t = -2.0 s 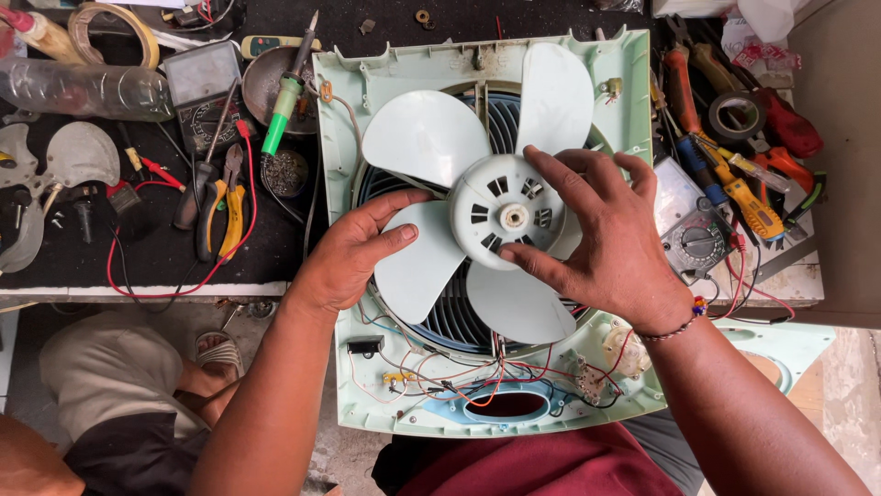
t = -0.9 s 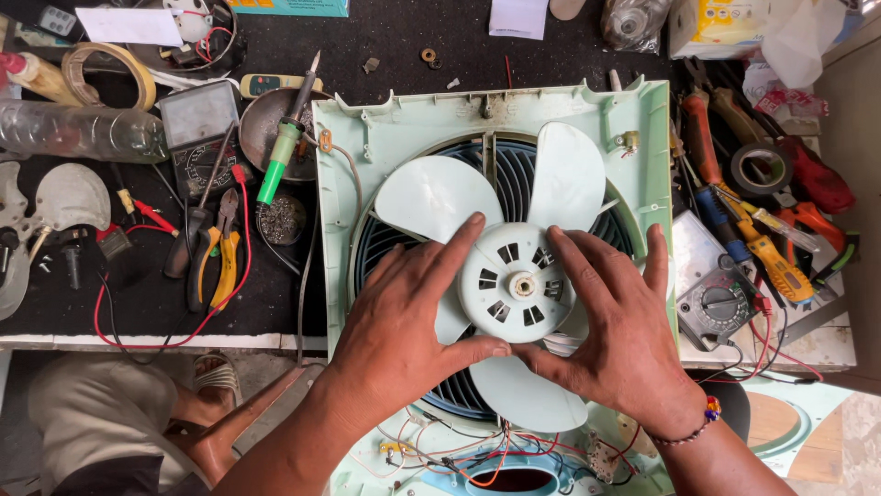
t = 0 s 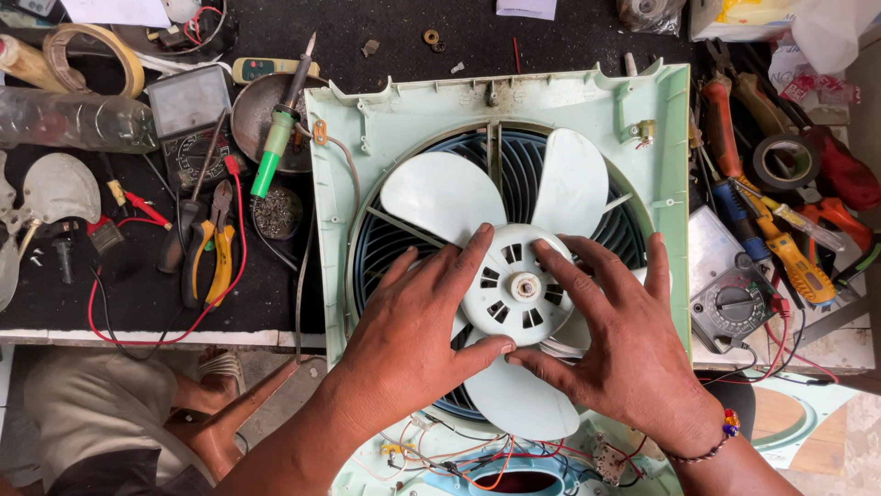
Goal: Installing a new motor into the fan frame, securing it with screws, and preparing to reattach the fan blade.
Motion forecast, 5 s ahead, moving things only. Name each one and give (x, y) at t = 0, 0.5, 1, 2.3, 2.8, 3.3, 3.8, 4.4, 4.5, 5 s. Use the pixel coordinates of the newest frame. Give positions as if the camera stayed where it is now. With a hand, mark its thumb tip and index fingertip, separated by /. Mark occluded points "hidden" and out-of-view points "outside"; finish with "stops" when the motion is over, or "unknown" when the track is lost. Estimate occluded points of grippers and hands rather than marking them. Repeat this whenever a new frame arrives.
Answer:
pale green five-blade fan propeller: (523, 287) (521, 288) (520, 286) (520, 283) (522, 278) (515, 307) (526, 292) (860, 208) (851, 203) (843, 184)
left hand: (506, 347)/(488, 228) (493, 339)/(496, 223) (498, 343)/(494, 225) outside unknown
right hand: (514, 358)/(543, 244) (512, 363)/(555, 233) (515, 361)/(553, 235) (558, 440)/(585, 350) (612, 378)/(605, 333) (493, 368)/(542, 222) (501, 356)/(533, 203) (796, 250)/(877, 164) (784, 243)/(868, 157) (774, 211)/outside

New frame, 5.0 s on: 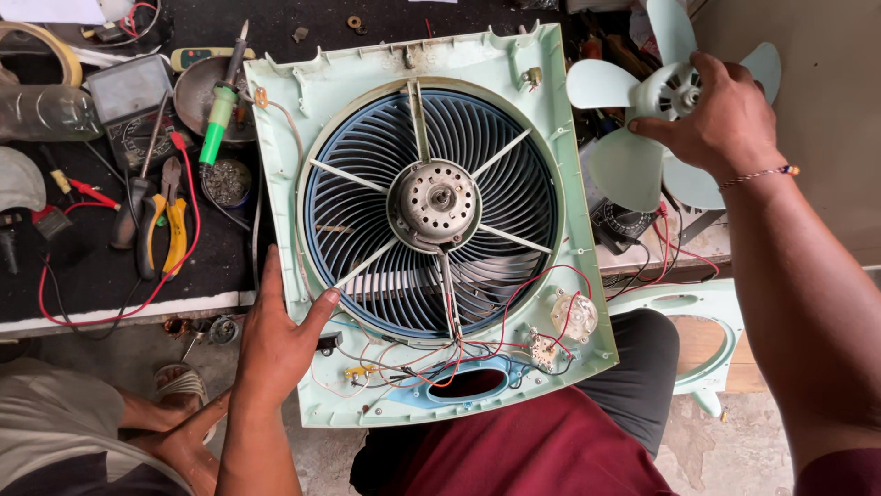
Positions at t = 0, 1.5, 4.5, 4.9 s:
mint green fan frame with motor: (432, 223) (421, 225) (547, 260) (530, 253)
small round metal bushing: (354, 22) hidden hidden outside
left hand: (331, 294)/(269, 248) (304, 287)/(273, 256) (339, 30)/(359, 29) (346, 10)/outside
right hand: (636, 126)/(698, 56) (587, 279)/(567, 289) (706, 334)/(709, 329) (691, 317)/(685, 314)

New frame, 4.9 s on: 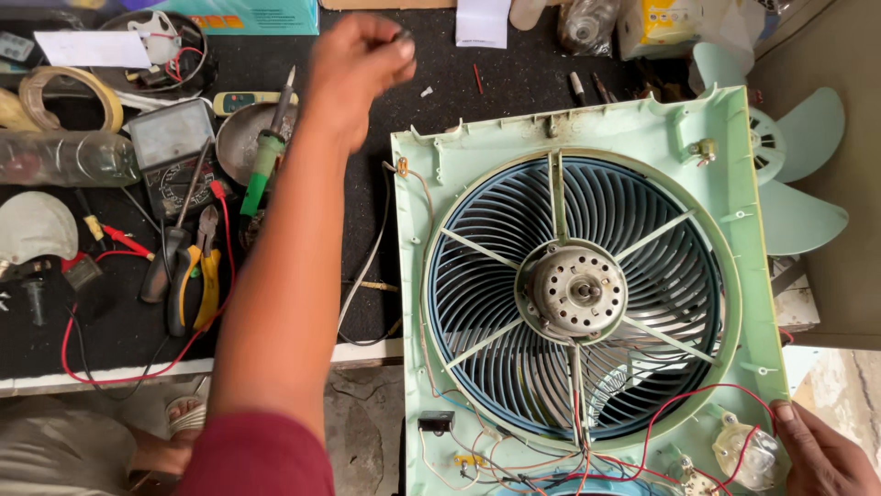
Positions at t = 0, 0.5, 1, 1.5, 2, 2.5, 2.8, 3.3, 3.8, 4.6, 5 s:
mint green fan frame with motor: (578, 306) (576, 294) (583, 306) (559, 303) (498, 282) (497, 275) (500, 268) stops
small round metal bushing: (403, 37) (377, 421) hidden hidden hidden hidden hidden hidden (298, 437) (544, 412) (549, 398)
left hand: (407, 54)/(394, 42) (380, 422)/(385, 396) (398, 394)/(404, 376) (384, 414)/(391, 396) (338, 393)/(346, 375) (332, 389)/(347, 407) (336, 383)/(353, 396) (338, 375)/(348, 365) (294, 417)/(305, 394) (511, 419)/(549, 359) (513, 400)/(551, 346)
right hand: (778, 402)/(767, 395) (771, 398)/(761, 395) (774, 395)/(763, 427) (763, 388)/(751, 416) (682, 360)/(670, 364) (673, 355)/(684, 395) (678, 354)/(689, 395) (682, 355)/(687, 390) (776, 395)/(727, 359) (667, 440)/(656, 385) (594, 458)/(582, 417)

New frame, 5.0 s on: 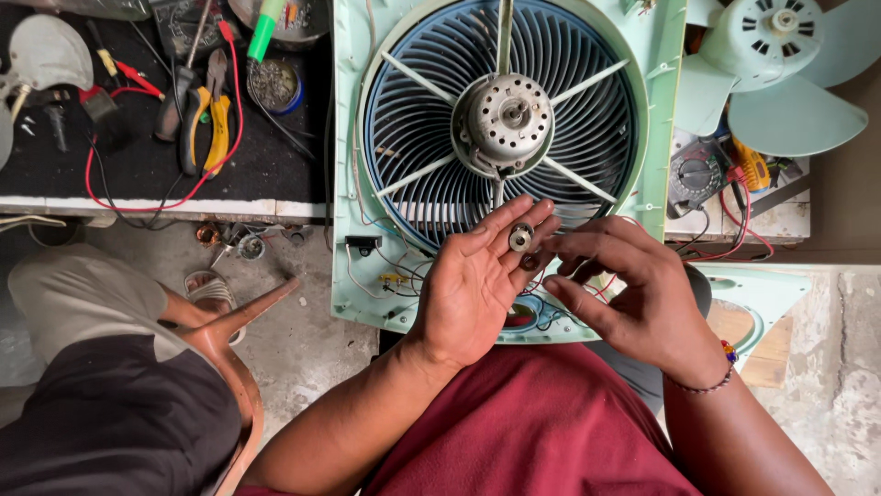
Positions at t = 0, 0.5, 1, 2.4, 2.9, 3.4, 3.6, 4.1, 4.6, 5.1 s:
small round metal bushing: (520, 238) (527, 234) (546, 242) (538, 241) hidden hidden hidden hidden hidden hidden
small dark washer: (530, 260) (561, 242) (584, 246) (573, 237) (565, 238) (564, 267) (551, 225) (517, 112) stops
left hand: (487, 232)/(531, 197) (522, 246)/(542, 199) (541, 246)/(558, 210) (539, 248)/(551, 222) (539, 247)/(554, 238) (542, 235)/(553, 238) (477, 173)/(486, 176) (537, 158)/(504, 62) (533, 158)/(503, 70) (533, 158)/(504, 75)
right hand: (550, 283)/(546, 248) (570, 251)/(559, 240) (595, 248)/(589, 239) (579, 243)/(582, 228) (575, 250)/(581, 232) (572, 261)/(594, 245) (620, 178)/(625, 168) (527, 113)/(518, 105) stops

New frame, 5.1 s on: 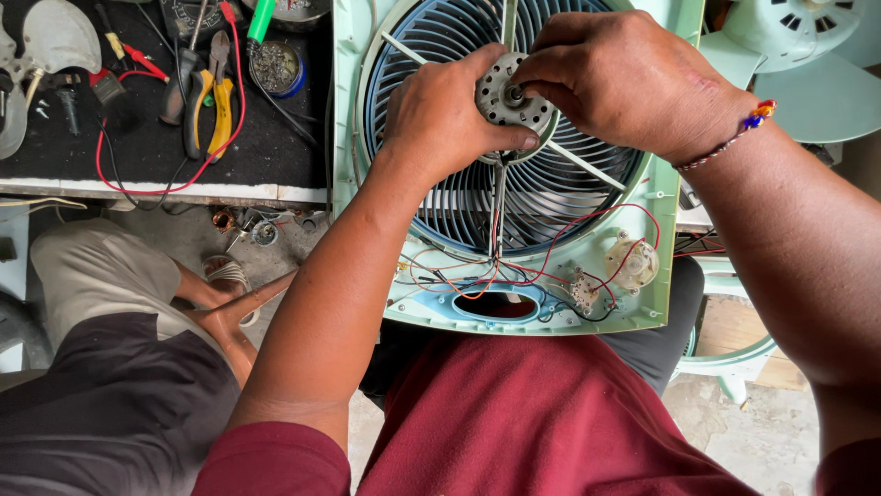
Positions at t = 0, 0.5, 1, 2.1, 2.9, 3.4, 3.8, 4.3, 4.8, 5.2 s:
pale green five-blade fan propeller: (798, 22) (798, 22) (798, 22) (798, 22) (798, 22) outside outside outside stops
mint green fan frame with motor: (505, 121) (505, 121) (505, 121) (475, 132) (449, 139) (450, 141) (447, 146) (452, 153) stops
left hand: (535, 143)/(507, 55) (535, 143)/(505, 53) (537, 142)/(510, 57) (314, 212)/(301, 235) (325, 234)/(326, 246) (326, 240)/(324, 252) (323, 251)/(315, 246) stops
right hand: (527, 90)/(520, 88) (526, 90)/(517, 88) (529, 94)/(517, 76) (658, 280)/(623, 245) (720, 263)/(697, 258) outside outside outside (698, 205)/(768, 116) (696, 219)/(768, 138)

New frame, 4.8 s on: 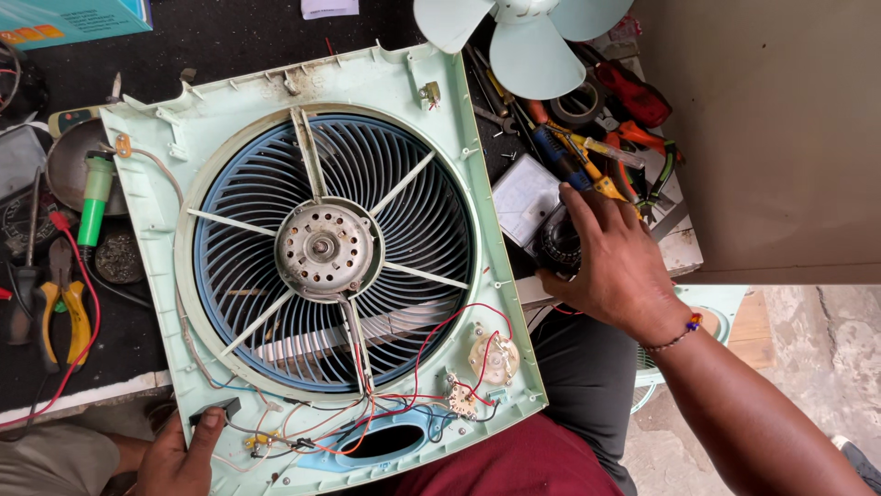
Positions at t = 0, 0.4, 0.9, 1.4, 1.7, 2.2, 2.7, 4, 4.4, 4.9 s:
grey analog multimeter: (540, 214) (547, 219) (558, 244) stops
tiny metal retaining pin: hidden hidden (528, 167) hidden hidden hidden (615, 306) (619, 331) (398, 250) (342, 222)
left hand: (211, 412)/(210, 396) (212, 410)/(213, 398) (211, 414)/(208, 399) (211, 417)/(207, 397) (211, 422)/(201, 411) (153, 464)/(169, 448) (435, 307)/(473, 297) (377, 224)/(408, 192) (314, 240)/(318, 213) (313, 235)/(304, 236)
right hand: (545, 273)/(569, 185) (548, 286)/(580, 201) (564, 315)/(593, 218) (541, 171)/(520, 169) (537, 172)/(520, 172) (537, 171)/(534, 162) (623, 312)/(632, 305) (622, 336)/(634, 324) (410, 250)/(414, 237) (354, 223)/(353, 214)

